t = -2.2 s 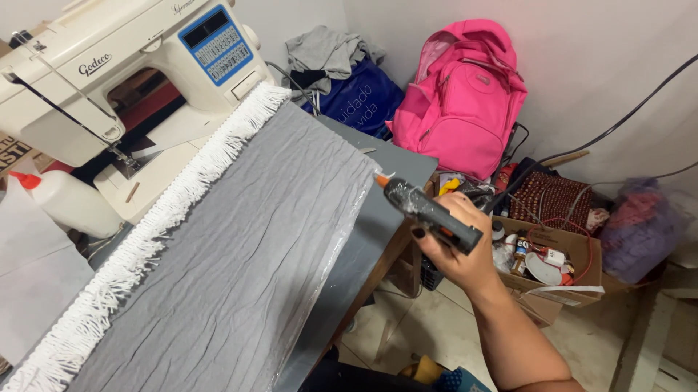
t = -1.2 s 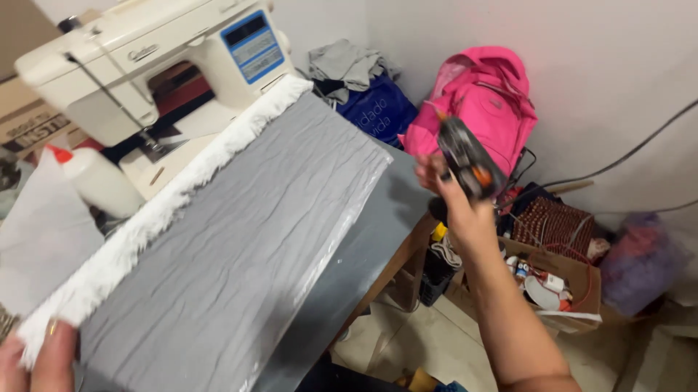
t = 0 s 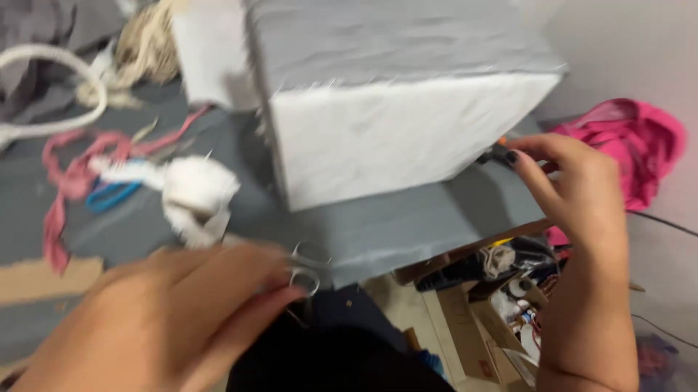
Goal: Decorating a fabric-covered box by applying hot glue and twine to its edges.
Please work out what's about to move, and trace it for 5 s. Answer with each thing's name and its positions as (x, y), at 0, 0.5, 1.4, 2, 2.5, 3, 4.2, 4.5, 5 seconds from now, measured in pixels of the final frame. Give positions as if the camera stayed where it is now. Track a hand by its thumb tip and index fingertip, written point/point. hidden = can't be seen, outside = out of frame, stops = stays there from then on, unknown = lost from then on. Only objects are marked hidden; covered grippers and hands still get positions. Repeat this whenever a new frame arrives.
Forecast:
length of jute twine: (292, 272) (348, 273) (370, 284) (380, 243) (383, 229) (384, 208) (447, 80) (438, 82) (429, 83)
left hand: (288, 302)/(288, 287) (295, 320)/(301, 299) (331, 294)/(355, 299) (275, 273)/(287, 264) (259, 262)/(269, 248) (243, 231)/(256, 210) (306, 96)/(324, 74) (294, 92)/(308, 71) (295, 96)/(309, 76)
right hand: (523, 158)/(511, 145) (417, 266)/(399, 281) (402, 284)/(399, 272) (484, 230)/(484, 219) (510, 207)/(502, 197) (534, 192)/(521, 181) (587, 72)/(578, 65) (581, 72)/(571, 66) (562, 80)/(560, 69)

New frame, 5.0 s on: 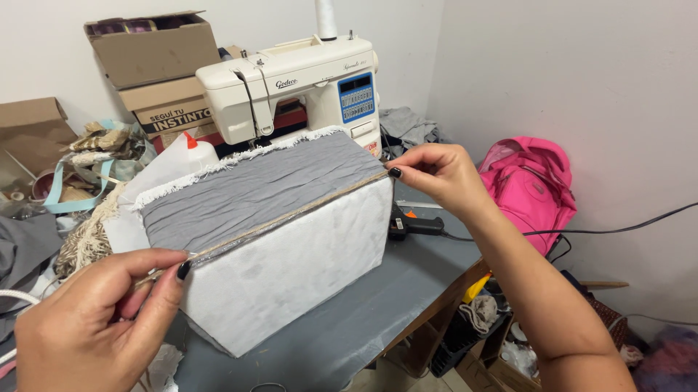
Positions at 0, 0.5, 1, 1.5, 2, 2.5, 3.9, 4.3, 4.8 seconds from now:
left hand: (174, 271)/(181, 254) (169, 272)/(177, 251) (164, 279)/(174, 261) (145, 277)/(169, 266) (137, 288)/(169, 271) (133, 292)/(141, 289) (140, 298)/(151, 287) (140, 298)/(148, 287) (139, 295)/(145, 289)
right hand: (397, 172)/(391, 165) (396, 166)/(398, 169) (393, 170)/(401, 170) (396, 167)/(404, 169) (402, 170)/(408, 168) (407, 165)/(413, 168) (402, 169)/(412, 171) (398, 177)/(398, 168) (397, 175)/(398, 166)

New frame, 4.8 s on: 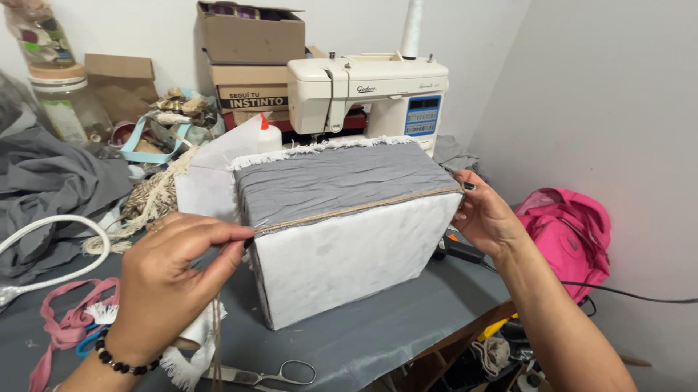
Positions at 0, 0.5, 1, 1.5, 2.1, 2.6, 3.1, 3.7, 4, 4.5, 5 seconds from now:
length of jute twine: (354, 208) (358, 206) (360, 205) (360, 205) (355, 208) (351, 211) (355, 206) (353, 207) (346, 211) (342, 209) (337, 211)
left hand: (242, 239)/(248, 235) (236, 244)/(246, 236) (234, 240)/(242, 231) (236, 242)/(244, 232) (233, 250)/(247, 238) (250, 246)/(243, 237) (254, 245)/(246, 233) (252, 248)/(245, 233) (253, 249)/(244, 237) (255, 252)/(248, 239) (253, 254)/(246, 241)
right hand: (458, 192)/(460, 185) (464, 192)/(460, 183) (466, 194)/(461, 182) (465, 193)/(461, 183) (458, 194)/(458, 184) (451, 192)/(457, 187) (470, 198)/(478, 183) (488, 237)/(482, 194) (445, 253)/(447, 201) (435, 263)/(435, 208) (426, 263)/(423, 211)

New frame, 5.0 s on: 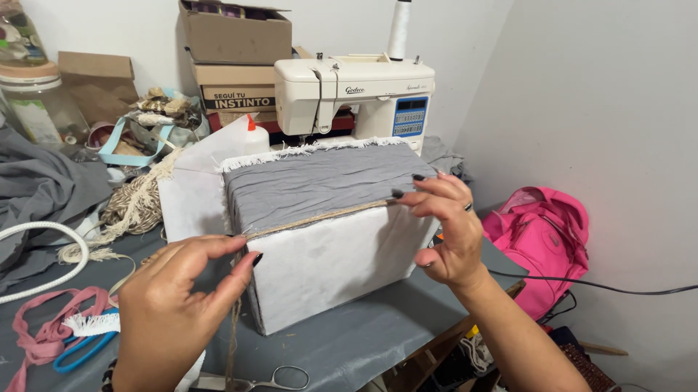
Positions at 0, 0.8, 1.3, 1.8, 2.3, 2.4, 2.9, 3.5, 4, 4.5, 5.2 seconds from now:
gray fabric-covered box with white fringe: (330, 224) (330, 224) (330, 224) (330, 224) (330, 224) (330, 224) (330, 224) (330, 224) (330, 224) (340, 221) (345, 294)
length of jute twine: (333, 213) (328, 217) (310, 221) (283, 229) (249, 240) (244, 241) (318, 219) (349, 210) (342, 211) (347, 210) (360, 359)
left hand: (247, 260)/(239, 246) (248, 258)/(241, 246) (248, 257)/(238, 248) (245, 260)/(236, 248) (242, 261)/(232, 249) (241, 262)/(232, 251) (242, 268)/(231, 246) (249, 269)/(230, 249) (245, 267)/(228, 241) (260, 280)/(231, 242) (253, 367)/(232, 337)
right hand: (423, 265)/(418, 212) (382, 275)/(375, 221) (354, 282)/(351, 226) (328, 293)/(328, 229) (290, 316)/(290, 242) (277, 325)/(280, 248) (306, 352)/(342, 361) (360, 296)/(377, 250) (459, 216)/(459, 185) (466, 216)/(453, 198) (432, 320)/(473, 298)

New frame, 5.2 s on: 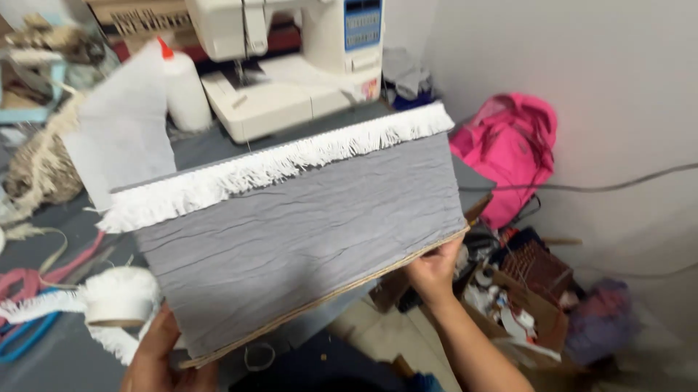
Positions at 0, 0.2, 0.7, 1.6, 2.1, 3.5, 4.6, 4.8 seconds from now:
black hot glue gun: (411, 174) (411, 174) (411, 174) (411, 174) (411, 174) (404, 165) (432, 251) (430, 250)
gray fabric-covered box with white fringe: (305, 234) (311, 250) (305, 213) (247, 179) (254, 182) stops
length of jute twine: (327, 296) (335, 320) (344, 267) (328, 188) (346, 188) (340, 195) (326, 198) (325, 197)
left hand: (212, 324)/(180, 299) (200, 363)/(180, 325) (228, 335)/(208, 318) (307, 288)/(304, 273) (306, 312)/(328, 284) (254, 338)/(265, 326) (226, 331)/(248, 315) (224, 328)/(248, 311)
right hand: (402, 245)/(442, 218) (399, 257)/(434, 226) (399, 209)/(426, 173) (322, 80)/(291, 76) (348, 86)/(340, 69) (427, 178)/(407, 147) (400, 261)/(416, 223) (403, 249)/(416, 223)

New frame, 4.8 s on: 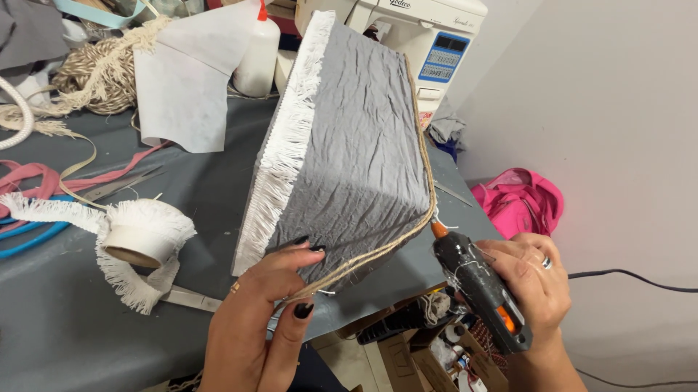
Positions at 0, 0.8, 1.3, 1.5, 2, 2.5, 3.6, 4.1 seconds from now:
black hot glue gun: (481, 289) (477, 289) (466, 296) (454, 300) (447, 301) (434, 309) (425, 307) (424, 307)
right hand: (464, 279)/(482, 258) (499, 265)/(481, 258) (487, 270)/(471, 263) (469, 280)/(460, 272) (462, 277)/(455, 275) (449, 288)/(442, 281) (436, 287)/(435, 278) (436, 284)/(434, 280)

